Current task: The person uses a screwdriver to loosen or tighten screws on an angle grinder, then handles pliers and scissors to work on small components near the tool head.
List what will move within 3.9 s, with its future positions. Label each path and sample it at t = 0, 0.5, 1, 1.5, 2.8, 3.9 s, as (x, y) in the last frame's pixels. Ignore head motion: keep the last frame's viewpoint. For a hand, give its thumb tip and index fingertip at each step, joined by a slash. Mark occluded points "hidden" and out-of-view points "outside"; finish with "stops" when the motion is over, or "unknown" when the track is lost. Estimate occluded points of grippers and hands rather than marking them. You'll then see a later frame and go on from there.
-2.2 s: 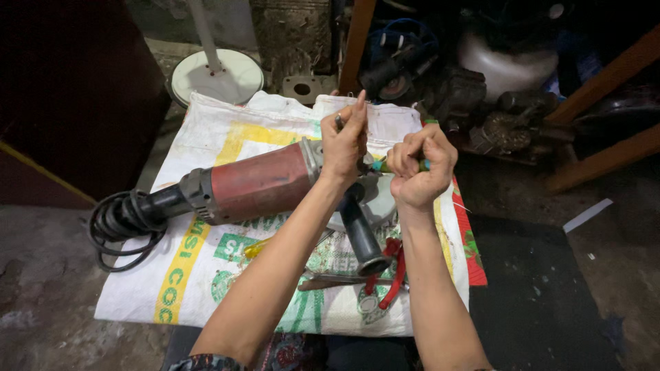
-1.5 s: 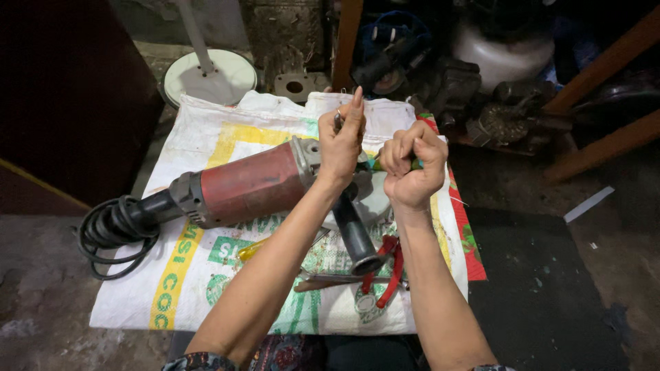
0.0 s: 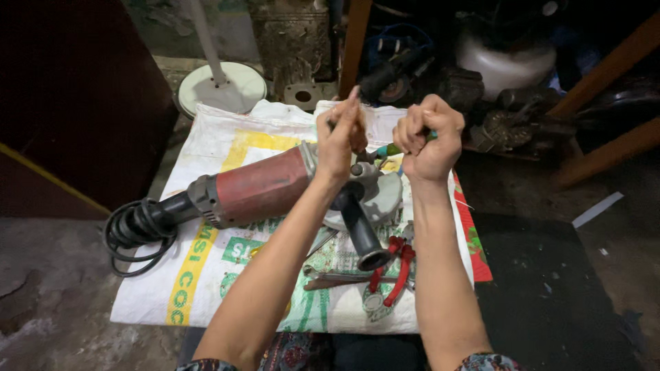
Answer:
left hand: (351, 100)/(352, 130) (368, 102)/(365, 131) (354, 104)/(353, 136) (361, 109)/(360, 137) (355, 118)/(360, 141) (357, 127)/(358, 141)
right hand: (426, 112)/(422, 131) (436, 135)/(425, 151) (437, 128)/(419, 154) (433, 137)/(422, 160) (428, 111)/(421, 136) (424, 119)/(418, 140)

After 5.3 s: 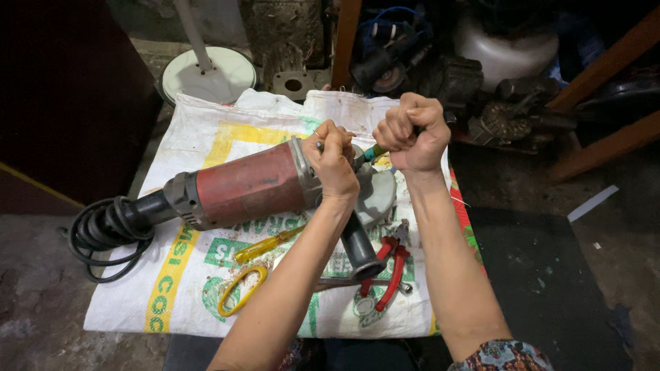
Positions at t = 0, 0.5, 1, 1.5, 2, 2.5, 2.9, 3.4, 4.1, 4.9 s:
left hand: (338, 130)/(339, 149) (341, 156)/(342, 172) (354, 116)/(347, 133) (352, 115)/(354, 132) (346, 122)/(352, 138) (344, 122)/(345, 142) (345, 134)/(334, 150) (341, 131)/(335, 151) (336, 136)/(336, 159) (342, 103)/(334, 124)
right hand: (415, 109)/(414, 132) (369, 92)/(381, 107) (412, 114)/(411, 135) (424, 127)/(417, 146) (423, 116)/(413, 139) (417, 118)/(409, 138) (420, 119)/(418, 139) (417, 118)/(417, 140) (407, 104)/(411, 123) (413, 118)/(410, 137)

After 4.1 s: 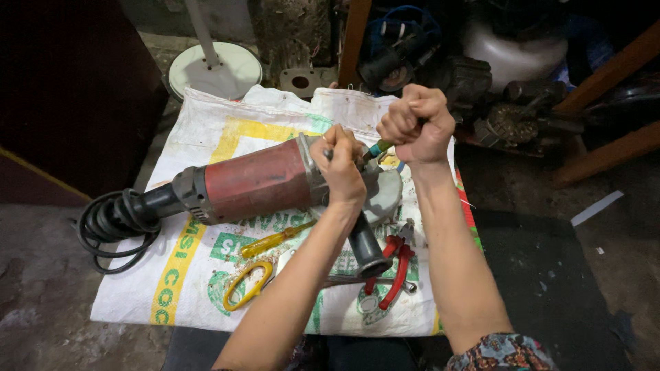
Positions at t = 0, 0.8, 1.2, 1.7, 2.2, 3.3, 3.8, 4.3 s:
left hand: (345, 131)/(344, 154) (353, 98)/(344, 120) (365, 108)/(354, 124) (373, 115)/(354, 138) (368, 123)/(351, 145) (360, 113)/(349, 131) (368, 114)/(350, 128) (365, 122)/(359, 140)
right hand: (418, 100)/(421, 120) (424, 114)/(420, 134) (430, 117)/(421, 138) (439, 116)/(426, 137) (435, 125)/(426, 144) (434, 115)/(425, 132) (434, 131)/(424, 145) (440, 119)/(432, 135)

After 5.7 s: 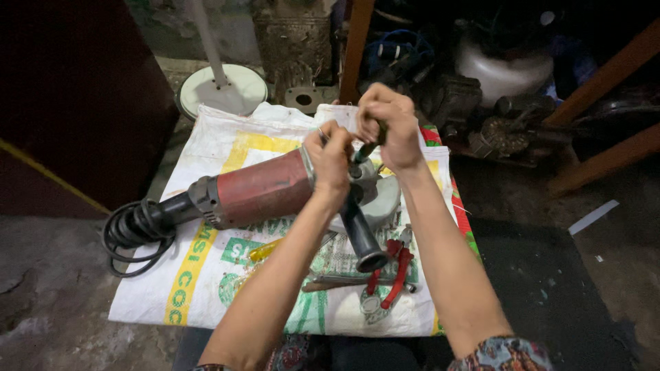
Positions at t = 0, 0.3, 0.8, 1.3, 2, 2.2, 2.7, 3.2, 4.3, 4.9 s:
green-handled cutting pliers: (362, 153) (312, 133) (320, 158) (317, 156) (315, 157) (314, 156) (316, 155) (315, 159) (324, 159) (344, 156)
left hand: (344, 129)/(342, 147) (292, 84)/(295, 109) (322, 95)/(315, 115) (307, 113)/(308, 119) (305, 113)/(307, 120) (306, 112)/(305, 122) (306, 113)/(307, 122) (305, 114)/(306, 122) (331, 129)/(319, 134) (359, 166)/(363, 146)
right hand: (376, 101)/(364, 113) (352, 171)/(355, 160) (357, 173)/(358, 167) (355, 178)/(357, 169) (359, 176)/(360, 171) (354, 174)/(359, 169) (359, 176)/(362, 170) (357, 180)/(361, 171) (353, 174)/(359, 165) (363, 161)/(361, 160)

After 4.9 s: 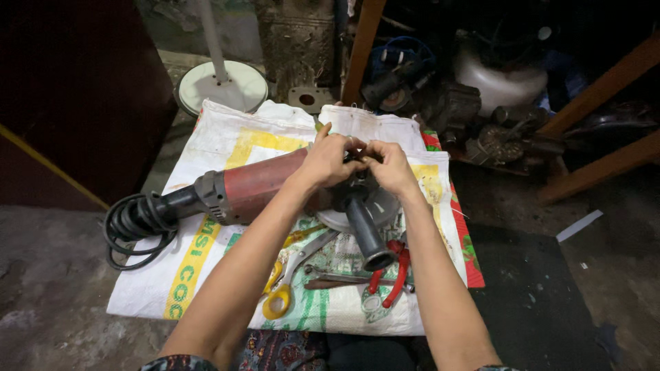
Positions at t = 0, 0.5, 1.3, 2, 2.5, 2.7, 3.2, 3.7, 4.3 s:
green-handled cutting pliers: (348, 156) (344, 159) (351, 164) (375, 127) (383, 145) (381, 145) (375, 157) (374, 157) (375, 164)
left hand: (362, 165)/(366, 146) (351, 172)/(357, 162) (352, 177)/(338, 122) (367, 150)/(371, 128) (384, 152)/(387, 129) (378, 153)/(382, 134) (362, 161)/(366, 151) (359, 155)/(382, 133) (362, 156)/(390, 134)
right hand: (365, 161)/(363, 159) (364, 176)/(364, 165) (375, 149)/(390, 146) (388, 120)/(375, 124) (423, 101)/(411, 111) (425, 102)/(413, 112) (426, 115)/(418, 124) (411, 121)/(409, 130) (461, 117)/(432, 141)

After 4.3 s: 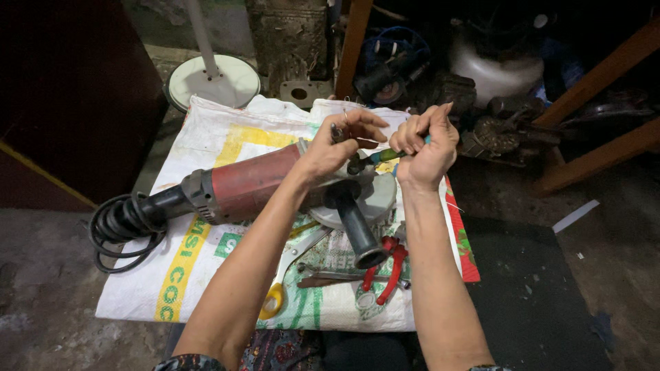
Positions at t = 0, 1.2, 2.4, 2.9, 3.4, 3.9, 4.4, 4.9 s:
left hand: (354, 150)/(382, 126) (361, 154)/(389, 131) (360, 159)/(378, 133) (358, 138)/(388, 123) (364, 158)/(390, 146) (363, 149)/(388, 145) (366, 142)/(388, 137) (367, 137)/(386, 128)
right hand: (455, 107)/(426, 133) (463, 116)/(434, 144) (427, 95)/(422, 133) (443, 113)/(425, 146) (449, 130)/(425, 161) (440, 136)/(414, 165) (442, 132)/(418, 164) (443, 122)/(423, 155)

